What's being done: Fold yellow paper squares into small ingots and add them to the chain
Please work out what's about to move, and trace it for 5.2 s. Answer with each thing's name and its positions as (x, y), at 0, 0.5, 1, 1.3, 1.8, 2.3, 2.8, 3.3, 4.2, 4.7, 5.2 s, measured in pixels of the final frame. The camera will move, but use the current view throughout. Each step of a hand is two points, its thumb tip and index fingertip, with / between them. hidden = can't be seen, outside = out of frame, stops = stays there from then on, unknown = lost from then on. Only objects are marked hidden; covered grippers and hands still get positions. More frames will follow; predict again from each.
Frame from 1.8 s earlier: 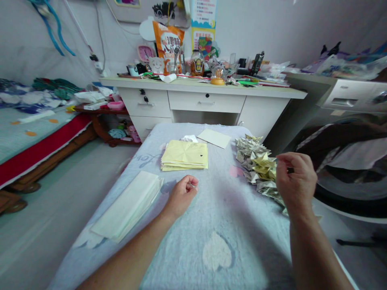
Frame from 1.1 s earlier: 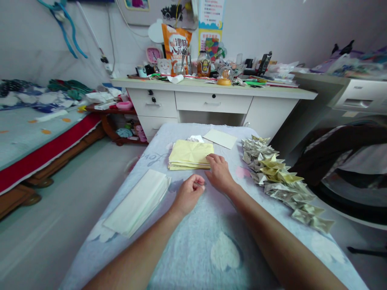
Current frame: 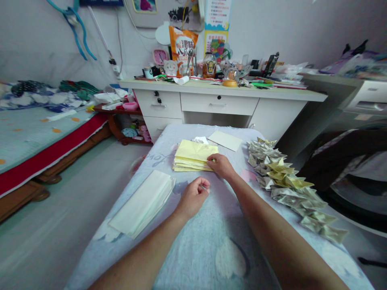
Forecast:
yellow paper sheet with a black mark: (197, 151) (208, 146) (212, 181) (220, 192) (223, 200) (220, 190) (220, 185) (220, 189) stops
left hand: (208, 190)/(209, 187) (208, 186)/(203, 176) (205, 180)/(197, 167) (210, 187)/(203, 171) (200, 192)/(199, 170) (209, 210)/(215, 197) (210, 192)/(204, 173) (206, 194)/(212, 188) (203, 196)/(211, 186) stops
right hand: (208, 162)/(207, 161) (231, 157)/(229, 160) (236, 184)/(235, 170) (240, 191)/(230, 182) (231, 200)/(227, 197) (231, 195)/(228, 196) (233, 186)/(237, 191) (233, 192)/(233, 179) (233, 194)/(229, 188) stops

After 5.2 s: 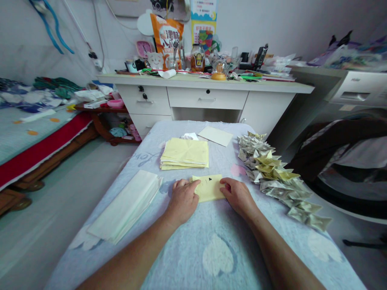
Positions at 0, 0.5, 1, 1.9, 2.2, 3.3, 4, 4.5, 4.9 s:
left hand: (194, 194)/(201, 181) (194, 193)/(201, 181) (193, 197)/(201, 183) (197, 199)/(203, 197) (197, 200)/(202, 196) (188, 203)/(198, 191) (194, 199)/(195, 186) (199, 203)/(198, 179) (199, 202)/(197, 171)
right hand: (223, 188)/(219, 184) (223, 187)/(219, 183) (224, 187)/(220, 183) (212, 193)/(218, 186) (210, 194)/(217, 186) (225, 196)/(226, 170) (221, 188)/(224, 167) (215, 184)/(219, 168) (221, 180)/(221, 180)

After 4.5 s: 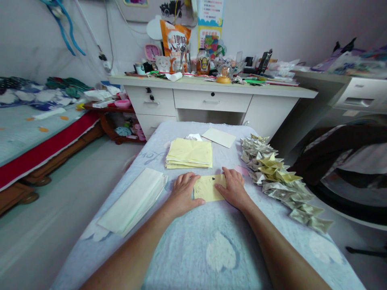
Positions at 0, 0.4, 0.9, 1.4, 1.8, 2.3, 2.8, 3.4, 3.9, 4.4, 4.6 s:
yellow paper sheet with a black mark: (210, 188) (211, 187) (211, 180) (210, 182) (209, 177) (208, 178) (209, 182) (210, 188) stops
left hand: (202, 202)/(201, 178) (202, 201)/(201, 171) (208, 189)/(205, 177) (200, 183)/(199, 178) (193, 176)/(186, 162) (202, 186)/(204, 179) (202, 188)/(208, 181) (196, 190)/(202, 181) (198, 197)/(205, 195) (202, 198)/(204, 197) (202, 196)/(204, 197)
right hand: (218, 184)/(222, 169) (223, 180)/(223, 181) (223, 181)/(228, 179) (224, 181)/(226, 189) (223, 182)/(223, 183) (226, 186)/(226, 170) (219, 202)/(207, 193) (217, 209)/(212, 207) (215, 203)/(216, 205) (216, 197)/(220, 202) (216, 195)/(221, 201)

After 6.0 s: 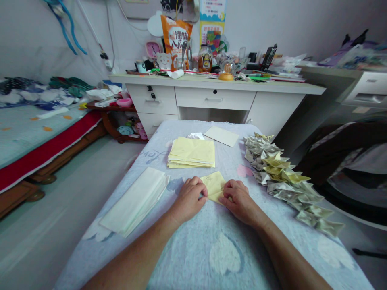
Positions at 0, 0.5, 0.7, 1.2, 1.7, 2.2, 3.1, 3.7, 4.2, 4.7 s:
right hand: (220, 198)/(225, 203) (221, 199)/(225, 203) (221, 201)/(225, 204) (218, 213)/(224, 187) (218, 206)/(219, 199) (219, 196)/(222, 202) (219, 194)/(223, 201) (220, 194)/(225, 200) (220, 194)/(225, 199) (219, 193)/(221, 193)

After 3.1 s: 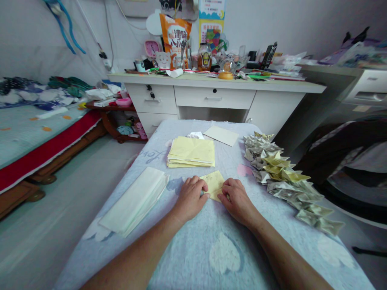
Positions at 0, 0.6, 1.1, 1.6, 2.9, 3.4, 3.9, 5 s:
yellow paper sheet with a black mark: (213, 184) (213, 184) (213, 184) (213, 184) (217, 187) (214, 184) (218, 181) (217, 201)
left hand: (207, 195)/(206, 192) (206, 195)/(206, 192) (205, 195)/(206, 192) (203, 193)/(207, 192) (202, 194)/(207, 191) (200, 198)/(208, 178) (213, 188)/(210, 176) (210, 195)/(209, 179)
right hand: (219, 194)/(223, 200) (220, 193)/(224, 199) (220, 193)/(225, 198) (219, 193)/(221, 192) (229, 201)/(228, 172) (218, 194)/(223, 168) (221, 185)/(217, 174) (222, 184)/(225, 185)

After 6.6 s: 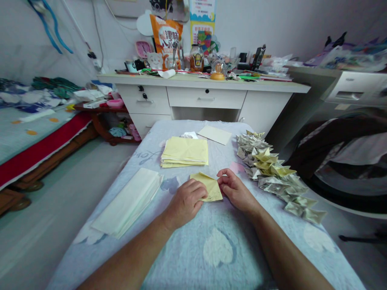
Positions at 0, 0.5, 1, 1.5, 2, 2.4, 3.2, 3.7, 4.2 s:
left hand: (199, 199)/(205, 202) (203, 200)/(207, 206) (197, 199)/(202, 203) (206, 208)/(208, 209) (207, 198)/(207, 203) (203, 192)/(202, 199) (202, 192)/(199, 198) stops
right hand: (221, 190)/(217, 178) (218, 180)/(217, 185) (216, 185)/(212, 185) (218, 191)/(212, 192) (223, 198)/(213, 194) (218, 194)/(214, 196) (215, 192)/(210, 188) (211, 192)/(209, 187) (211, 191)/(209, 187)

